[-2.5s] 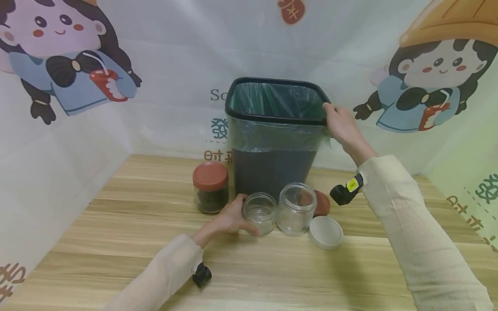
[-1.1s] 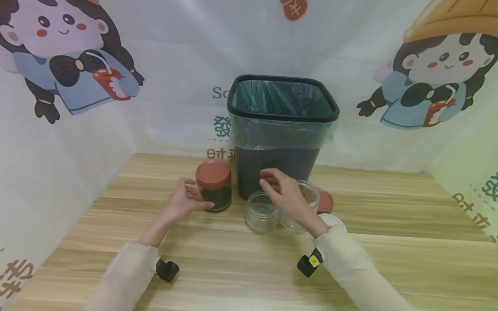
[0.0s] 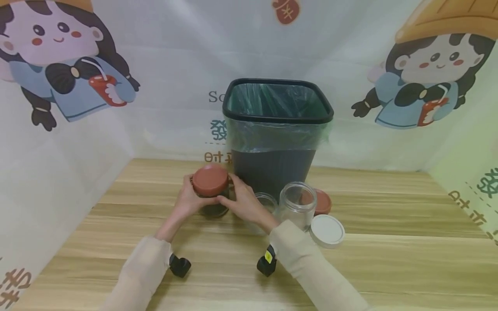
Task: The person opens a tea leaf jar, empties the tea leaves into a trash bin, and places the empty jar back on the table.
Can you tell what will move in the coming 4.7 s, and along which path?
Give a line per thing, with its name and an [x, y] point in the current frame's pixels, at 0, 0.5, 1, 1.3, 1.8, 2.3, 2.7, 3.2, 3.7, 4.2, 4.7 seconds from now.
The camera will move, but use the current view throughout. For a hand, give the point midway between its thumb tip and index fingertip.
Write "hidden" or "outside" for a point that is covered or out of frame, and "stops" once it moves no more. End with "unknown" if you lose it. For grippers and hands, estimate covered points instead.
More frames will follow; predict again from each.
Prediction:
glass tea jar: [212, 196] [213, 212] [222, 230] [231, 238] [246, 246] [253, 244] [254, 242] [254, 244] [255, 244] [255, 245] [260, 249]
red-brown tea jar lid: [210, 180] [211, 194] [220, 213] [229, 220] [245, 228] [253, 227] [253, 226] [253, 227] [254, 229] [256, 229] [260, 232]
dark tea leaves: [213, 209] [215, 225] [225, 245] [235, 254] hidden hidden hidden hidden hidden hidden [263, 264]
left hand: [205, 183] [207, 196] [219, 212] [227, 221] [242, 229] [249, 231] [250, 229] [250, 231] [253, 231] [253, 233] [256, 235]
right hand: [218, 182] [213, 192] [216, 206] [224, 214] [236, 221] [243, 222] [244, 219] [243, 220] [243, 221] [243, 222] [248, 225]

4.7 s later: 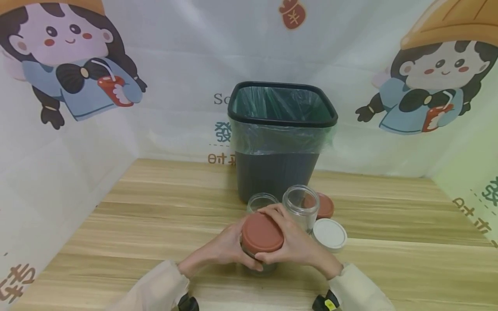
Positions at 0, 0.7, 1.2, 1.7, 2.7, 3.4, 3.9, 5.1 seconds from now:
right hand: [250, 227] [254, 229] [257, 226] [257, 227] [260, 226] [257, 229] stops

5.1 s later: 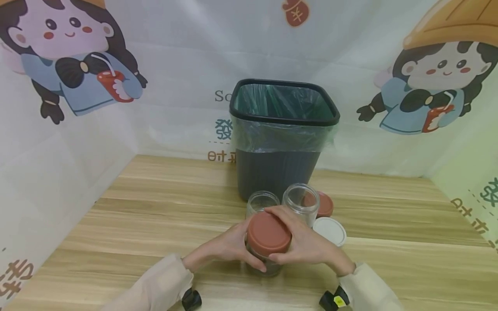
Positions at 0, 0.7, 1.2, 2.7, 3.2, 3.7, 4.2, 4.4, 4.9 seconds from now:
red-brown tea jar lid: [269, 232] [267, 232] [268, 232] [321, 229] [343, 254] [340, 264] [339, 258] [340, 254] [335, 266]
dark tea leaves: [272, 267] hidden hidden [268, 242] stops
right hand: [258, 227] [257, 226] [256, 226] [305, 221] [325, 245] [323, 258] [322, 248] [323, 246] [317, 258]

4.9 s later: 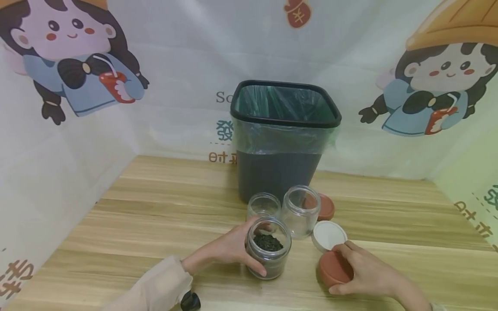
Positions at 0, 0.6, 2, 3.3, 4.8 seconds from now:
glass tea jar: [268, 249] [269, 249] [264, 248] [200, 121] [238, 59]
red-brown tea jar lid: [336, 270] [332, 259] [333, 255] stops
white lid: [329, 236] [331, 225] stops
spare red-brown lid: [323, 207] [320, 201] [320, 196] stops
dark tea leaves: [268, 244] [268, 244] [263, 243] [202, 134] [242, 71]
left hand: [262, 239] [262, 239] [258, 239] [201, 118] [240, 64]
right hand: [318, 261] [315, 250] [316, 200] [321, 111] [316, 117]

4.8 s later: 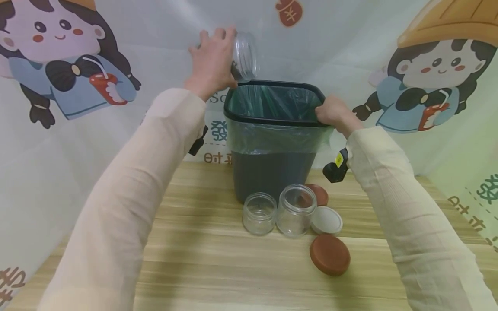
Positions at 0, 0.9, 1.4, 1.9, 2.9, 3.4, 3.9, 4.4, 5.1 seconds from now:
glass tea jar: [230, 58] [233, 55] [236, 51] [239, 49] [245, 45] [249, 45] [254, 47] [257, 57] [258, 73]
dark tea leaves: [234, 71] [246, 76] [247, 78] [250, 83] [251, 91] [253, 94] hidden hidden hidden
left hand: [232, 63] [235, 59] [239, 56] [242, 54] [250, 48] [252, 52] [255, 56] [253, 66] [253, 84]

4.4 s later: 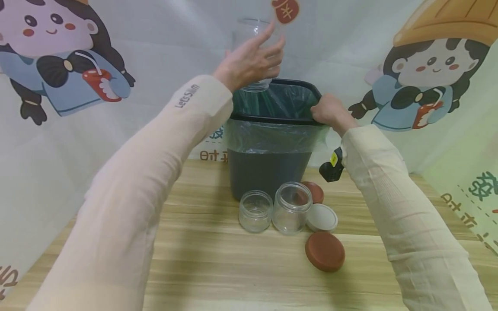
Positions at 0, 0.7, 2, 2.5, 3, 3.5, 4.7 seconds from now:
glass tea jar: [254, 54] [254, 70] [258, 67] [256, 73] [251, 53] [242, 60] [220, 59]
left hand: [249, 63] [250, 82] [250, 74] [248, 79] [254, 59] [242, 64] [218, 68]

